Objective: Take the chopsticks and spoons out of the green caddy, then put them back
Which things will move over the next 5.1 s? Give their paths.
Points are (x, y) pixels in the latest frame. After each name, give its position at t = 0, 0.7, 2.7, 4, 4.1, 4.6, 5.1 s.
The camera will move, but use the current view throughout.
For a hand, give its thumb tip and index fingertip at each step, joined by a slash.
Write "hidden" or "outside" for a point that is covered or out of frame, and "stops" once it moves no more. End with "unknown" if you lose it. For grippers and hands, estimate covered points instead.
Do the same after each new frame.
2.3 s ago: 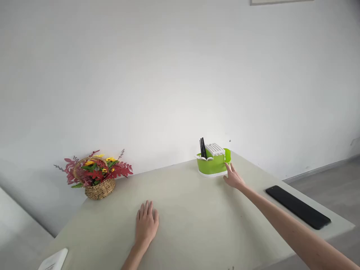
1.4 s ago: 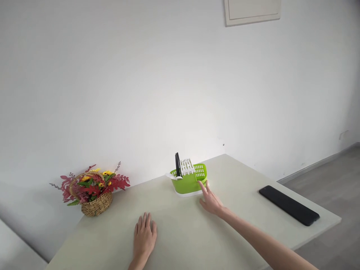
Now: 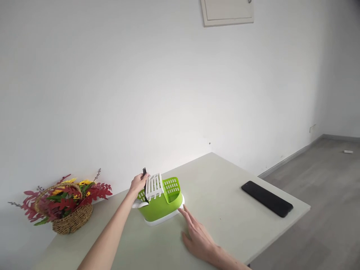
bunch of black chopsticks: hidden (126, 183) outside outside stops
bunch of white spoons: (140, 204) (140, 204) (140, 204) (140, 204) (140, 204) (136, 210) (133, 207)
right hand: (188, 238)/(179, 210) (188, 238)/(178, 213) (187, 237)/(181, 222) stops

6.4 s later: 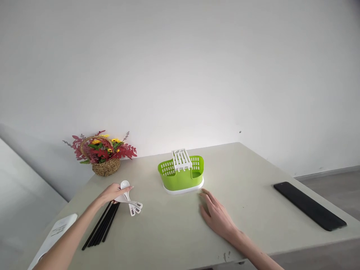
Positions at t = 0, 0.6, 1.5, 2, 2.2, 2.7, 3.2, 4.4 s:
green utensil caddy: (182, 174) (182, 174) (182, 174) (183, 179) (177, 173) (134, 169) (132, 171) (127, 175)
bunch of white spoons: (129, 197) (133, 205) stops
left hand: (134, 188)/(123, 196) (141, 195)/(131, 198) (139, 170)/(134, 175) (197, 165)/(187, 150) (183, 163)/(178, 150) (130, 159)/(130, 150) (125, 160)/(127, 153) (171, 207)/(168, 192)

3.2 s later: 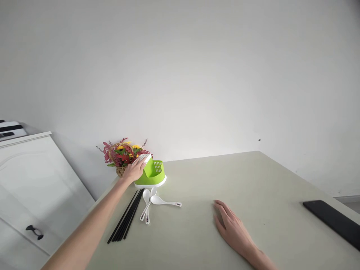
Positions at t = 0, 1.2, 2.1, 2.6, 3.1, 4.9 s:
bunch of black chopsticks: (127, 216) (127, 216) (125, 219) (126, 217) (125, 212) (194, 198)
left hand: (144, 163)/(146, 157) (185, 211)/(182, 196) (136, 222)/(130, 213) (127, 225)/(123, 216) (126, 222)/(126, 216) (205, 208)/(204, 212)
right hand: (218, 217)/(213, 206) (219, 220)/(215, 209) (219, 222)/(216, 211) (219, 222)/(215, 210) (218, 222)/(215, 210) (189, 183)/(197, 197)

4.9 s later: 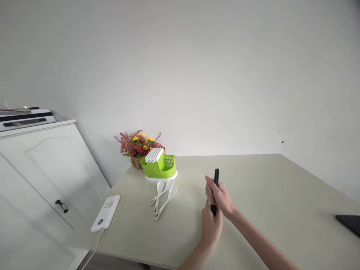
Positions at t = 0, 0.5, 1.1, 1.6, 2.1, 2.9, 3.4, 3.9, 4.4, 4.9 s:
bunch of black chopsticks: (215, 192) (200, 198) (202, 210) (205, 207) stops
bunch of white spoons: (164, 197) (164, 197) (164, 197) (164, 197) (166, 190) (191, 194) (229, 204) (227, 215) (230, 216) (234, 218)
left hand: (219, 203)/(218, 208) (204, 223)/(201, 201) (210, 230)/(204, 207) (201, 225)/(197, 205) (168, 197)/(160, 187) (185, 204)/(187, 201) (225, 213)/(230, 228) (223, 209)/(227, 232) (228, 208)/(232, 229) (236, 216)/(235, 236)
right hand: (206, 177)/(213, 192) (188, 188)/(191, 186) (199, 191)/(199, 185) (215, 200)/(213, 197) (222, 212)/(219, 209) (220, 210)/(217, 211) (230, 203)/(219, 205) (224, 206)/(222, 214) (228, 203)/(218, 212) (231, 201)/(222, 211)

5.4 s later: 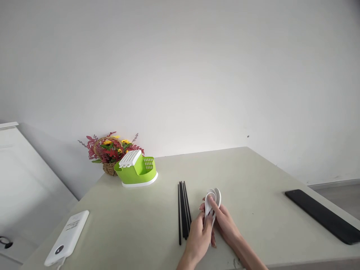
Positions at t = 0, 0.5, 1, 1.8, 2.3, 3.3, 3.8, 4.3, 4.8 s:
green utensil caddy: (136, 170) (136, 170) (136, 170) (136, 170) (137, 170) (179, 162) (192, 164) stops
left hand: (214, 212)/(215, 214) (209, 208)/(213, 219) (209, 210)/(216, 224) (204, 227)/(206, 217) (131, 163)/(126, 158) (181, 152)/(178, 149) (183, 159)/(184, 155) (180, 200)/(176, 205) (179, 203)/(175, 208)
right hand: (211, 196)/(201, 205) (215, 196)/(200, 201) (212, 198)/(206, 200) (207, 183)/(206, 190) (205, 189)/(204, 191) (224, 193)/(221, 189) (225, 194)/(223, 192) (220, 187)/(216, 180) (211, 180)/(206, 169)

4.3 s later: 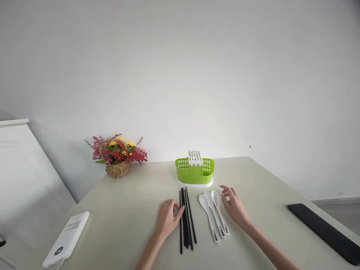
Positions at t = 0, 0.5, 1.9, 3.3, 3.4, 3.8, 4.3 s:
pair of black chopsticks: hidden hidden (168, 193) (169, 183) (167, 181) (173, 190) (178, 186)
left hand: (182, 206)/(178, 211) (181, 209)/(176, 214) (160, 204)/(164, 205) (166, 193)/(166, 192) (165, 192)/(166, 191) (171, 199)/(174, 197) (175, 203)/(178, 204)
right hand: (222, 195)/(219, 187) (213, 187)/(209, 176) (233, 200)/(232, 196) (227, 194)/(225, 192) (216, 189)/(213, 189) (170, 174)/(174, 178) (175, 170)/(182, 178)

